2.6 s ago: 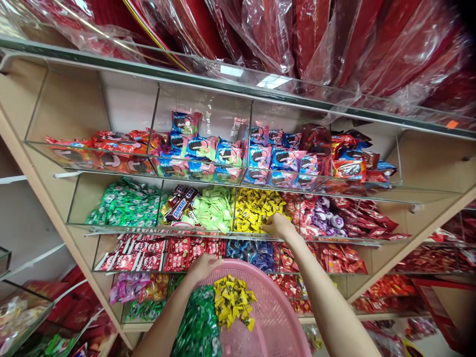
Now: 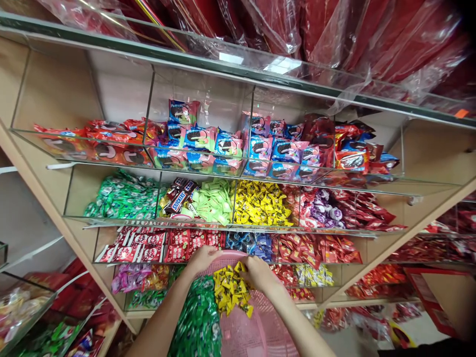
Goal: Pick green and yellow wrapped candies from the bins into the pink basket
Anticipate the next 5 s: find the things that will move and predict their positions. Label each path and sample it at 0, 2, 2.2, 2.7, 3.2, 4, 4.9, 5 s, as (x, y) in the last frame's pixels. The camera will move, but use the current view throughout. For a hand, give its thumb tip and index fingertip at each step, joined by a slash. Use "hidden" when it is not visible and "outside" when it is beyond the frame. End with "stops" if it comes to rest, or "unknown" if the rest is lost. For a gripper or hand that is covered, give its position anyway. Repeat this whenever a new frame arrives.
right hand: (244, 272)/(243, 267) (255, 283)/(246, 274) (255, 284)/(247, 272) (267, 242)/(266, 242) (287, 221)/(281, 218) (286, 218)/(286, 219) (254, 271)/(253, 276) (253, 272)/(252, 276)

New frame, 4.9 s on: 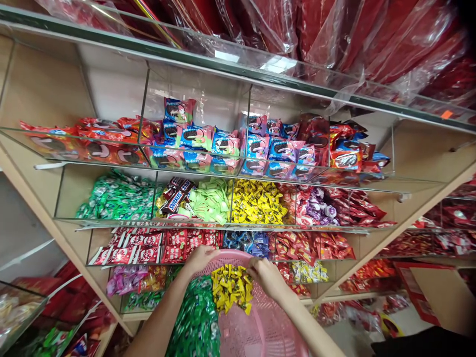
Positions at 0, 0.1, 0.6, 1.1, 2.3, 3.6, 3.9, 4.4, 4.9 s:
yellow wrapped candy: hidden hidden hidden hidden hidden (277, 207) (233, 247) (224, 274) hidden
right hand: (251, 268)/(250, 273) (250, 269)/(250, 274) (251, 271)/(249, 276) (255, 270)/(254, 276) (274, 215)/(269, 210) (277, 208)/(275, 209) (241, 244)/(237, 248) (226, 276)/(224, 280) (228, 272)/(225, 277)

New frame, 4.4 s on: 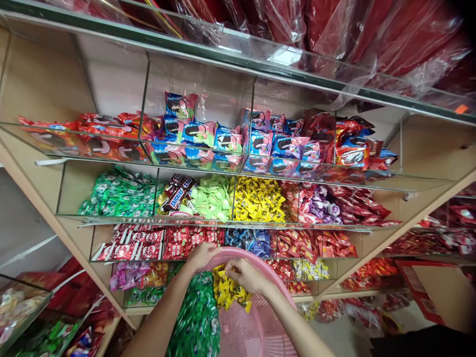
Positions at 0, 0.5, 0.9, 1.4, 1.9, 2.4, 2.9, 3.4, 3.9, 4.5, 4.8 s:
right hand: (228, 272)/(226, 277) (229, 269)/(226, 274) (243, 277)/(241, 278) (226, 281)/(225, 275) (216, 290)/(212, 280) (221, 285)/(216, 281) (215, 277)/(215, 270) (267, 216)/(264, 213) (269, 215)/(267, 211) (227, 271)/(220, 269) (223, 271)/(220, 266)

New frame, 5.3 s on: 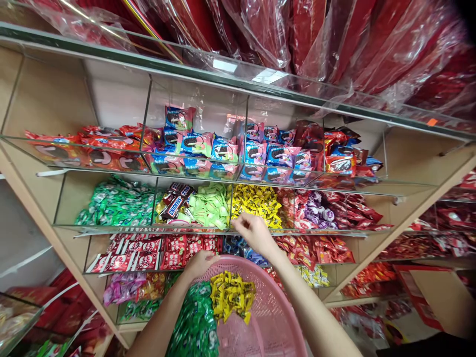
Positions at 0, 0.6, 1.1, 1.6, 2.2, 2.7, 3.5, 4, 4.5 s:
yellow wrapped candy: hidden hidden hidden hidden hidden (258, 220) (247, 249) hidden hidden
right hand: (234, 223)/(237, 231) (240, 223)/(242, 225) (246, 225)/(244, 228) (231, 266)/(233, 270) (220, 274)/(224, 273) (255, 218)/(258, 222) (254, 251)/(250, 249) (248, 285)/(244, 284) (243, 284)/(241, 282)

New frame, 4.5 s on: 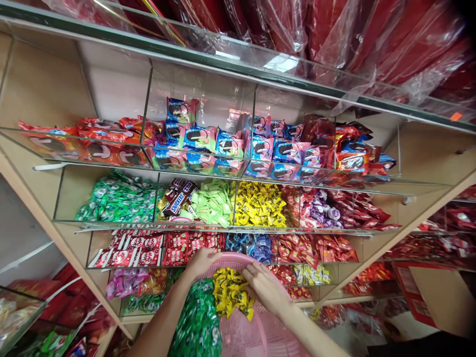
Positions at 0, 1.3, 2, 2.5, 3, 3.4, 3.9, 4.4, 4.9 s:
right hand: (246, 282)/(244, 280) (248, 227)/(246, 221) (236, 267)/(237, 265) (235, 270)/(237, 268) (248, 216)/(245, 209) (236, 192)/(234, 186) (242, 207)/(239, 197) (252, 220)/(250, 210) (255, 212)/(251, 206)

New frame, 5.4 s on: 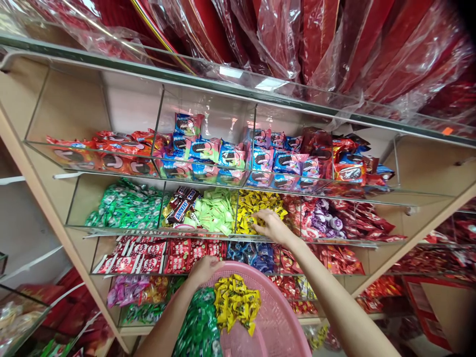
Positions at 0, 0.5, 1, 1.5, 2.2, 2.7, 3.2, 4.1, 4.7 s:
pink plastic basket: (241, 318) (241, 320) (241, 319) (242, 322) (242, 322) (242, 325) stops
yellow wrapped candy: hidden hidden hidden hidden (268, 216) (246, 273) (250, 279) hidden hidden
right hand: (253, 224)/(250, 217) (262, 226)/(258, 220) (266, 228)/(252, 219) (259, 228)/(252, 219) (262, 221)/(264, 218) (249, 278)/(248, 274) (254, 283)/(252, 276) (242, 297)/(238, 287) (242, 292)/(238, 289)

